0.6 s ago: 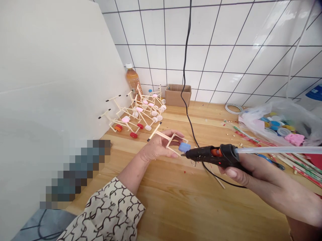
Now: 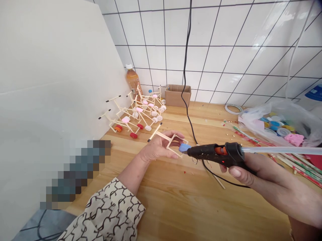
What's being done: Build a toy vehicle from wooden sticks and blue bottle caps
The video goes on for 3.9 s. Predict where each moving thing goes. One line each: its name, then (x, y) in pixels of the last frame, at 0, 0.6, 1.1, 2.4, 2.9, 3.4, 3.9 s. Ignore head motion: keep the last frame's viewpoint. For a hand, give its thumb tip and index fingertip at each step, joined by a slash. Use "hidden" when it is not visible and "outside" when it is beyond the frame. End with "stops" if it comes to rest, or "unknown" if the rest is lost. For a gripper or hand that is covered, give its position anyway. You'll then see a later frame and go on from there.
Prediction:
black hot glue gun: (220, 153) (232, 140) (226, 143) (224, 146) (221, 148) stops
right hand: (229, 171)/(227, 174) (237, 154)/(234, 162) (230, 155)/(228, 162) (235, 160)/(236, 170) (230, 160)/(231, 168) (228, 160)/(225, 161) (229, 159)/(229, 165)

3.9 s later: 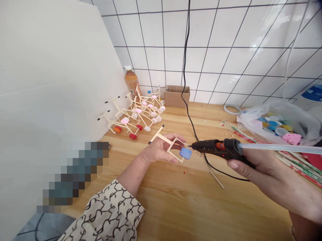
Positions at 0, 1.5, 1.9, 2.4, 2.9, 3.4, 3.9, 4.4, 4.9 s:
wooden stick frame with light blue cap wheel: (172, 144) (172, 144) (172, 144) (172, 144) (170, 143) (166, 138) (166, 138) (166, 139) (164, 137)
black hot glue gun: (219, 149) (218, 148) (220, 149) (219, 149) (223, 147) (223, 145) (223, 145) (222, 144) (226, 139)
left hand: (178, 166)/(184, 142) (179, 165)/(185, 142) (178, 165)/(184, 142) (178, 165)/(184, 141) (177, 164)/(183, 140) (174, 159)/(179, 135) (172, 158)/(178, 135) (172, 158)/(178, 134) (171, 155)/(176, 133)
right hand: (227, 159)/(227, 165) (227, 160)/(234, 170) (229, 161)/(230, 166) (228, 160)/(232, 168) (231, 159)/(237, 167) (231, 158)/(232, 166) (231, 160)/(227, 163) (229, 158)/(225, 162) (231, 152)/(228, 155)

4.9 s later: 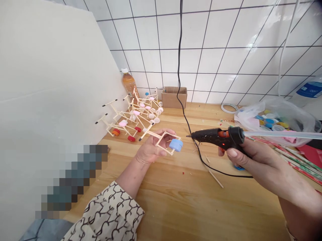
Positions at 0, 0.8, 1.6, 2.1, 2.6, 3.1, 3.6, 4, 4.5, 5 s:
wooden stick frame with light blue cap wheel: (161, 138) (169, 145) (170, 145) (171, 147) (174, 149) (177, 150) stops
black hot glue gun: (221, 138) (200, 100) (201, 113) (196, 114) (201, 116) stops
left hand: (168, 156)/(173, 134) (175, 166)/(182, 143) (176, 168)/(183, 145) (178, 169)/(184, 146) (179, 170)/(186, 148) (185, 169)/(189, 150) (187, 164)/(188, 146) stops
right hand: (226, 150)/(224, 154) (196, 103)/(194, 106) (200, 115)/(202, 114) (197, 117)/(198, 113) (201, 204)/(192, 202) (201, 208)/(189, 203) (208, 184)/(199, 178) (212, 166)/(206, 161) (208, 168)/(205, 164) (208, 168)/(205, 164)

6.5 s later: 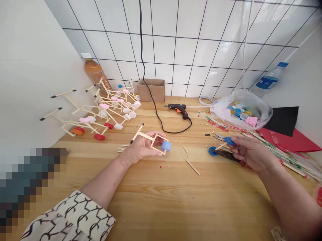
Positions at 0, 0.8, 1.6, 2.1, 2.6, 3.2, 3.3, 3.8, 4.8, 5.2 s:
stick axle with two blue cap wheels: (221, 146) (220, 147) (220, 150) (220, 150) (220, 150) (216, 155) (215, 155) (214, 157) (214, 161) (215, 163)
red-handled pliers: (235, 159) (235, 159) (241, 159) (243, 160) (247, 172) (252, 169) stops
right hand: (229, 139)/(234, 143) (228, 138)/(231, 144) (232, 160)/(229, 157) (233, 163)/(228, 158) (243, 176)/(238, 171) (222, 152)/(221, 151) (221, 151)/(220, 151) (216, 148)/(215, 147) (211, 150)/(208, 148) (210, 153)/(206, 151)

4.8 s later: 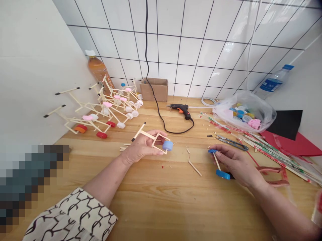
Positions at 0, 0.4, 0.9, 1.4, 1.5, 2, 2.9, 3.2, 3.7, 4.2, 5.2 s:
stick axle with two blue cap wheels: (217, 163) (219, 165) (218, 167) (218, 168) (218, 168) (220, 170) (213, 164) (204, 163) (208, 162) (207, 160) (208, 157)
right hand: (214, 152)/(210, 149) (213, 155)/(209, 152) (211, 156)/(207, 155) (211, 157)/(206, 156) (211, 157)/(206, 155) (210, 157)/(207, 159) (211, 154)/(206, 147) (210, 153)/(207, 146) (216, 182)/(204, 172) (211, 174)/(206, 175) (212, 166)/(209, 169)

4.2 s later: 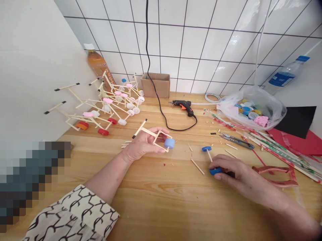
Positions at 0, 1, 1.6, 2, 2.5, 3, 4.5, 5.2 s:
right hand: (215, 173)/(209, 174) (216, 165)/(213, 168) (214, 167)/(206, 162) (216, 171)/(206, 156) (212, 167)/(205, 163) (212, 166)/(206, 164) (219, 168)/(214, 153) (210, 170)/(206, 166)

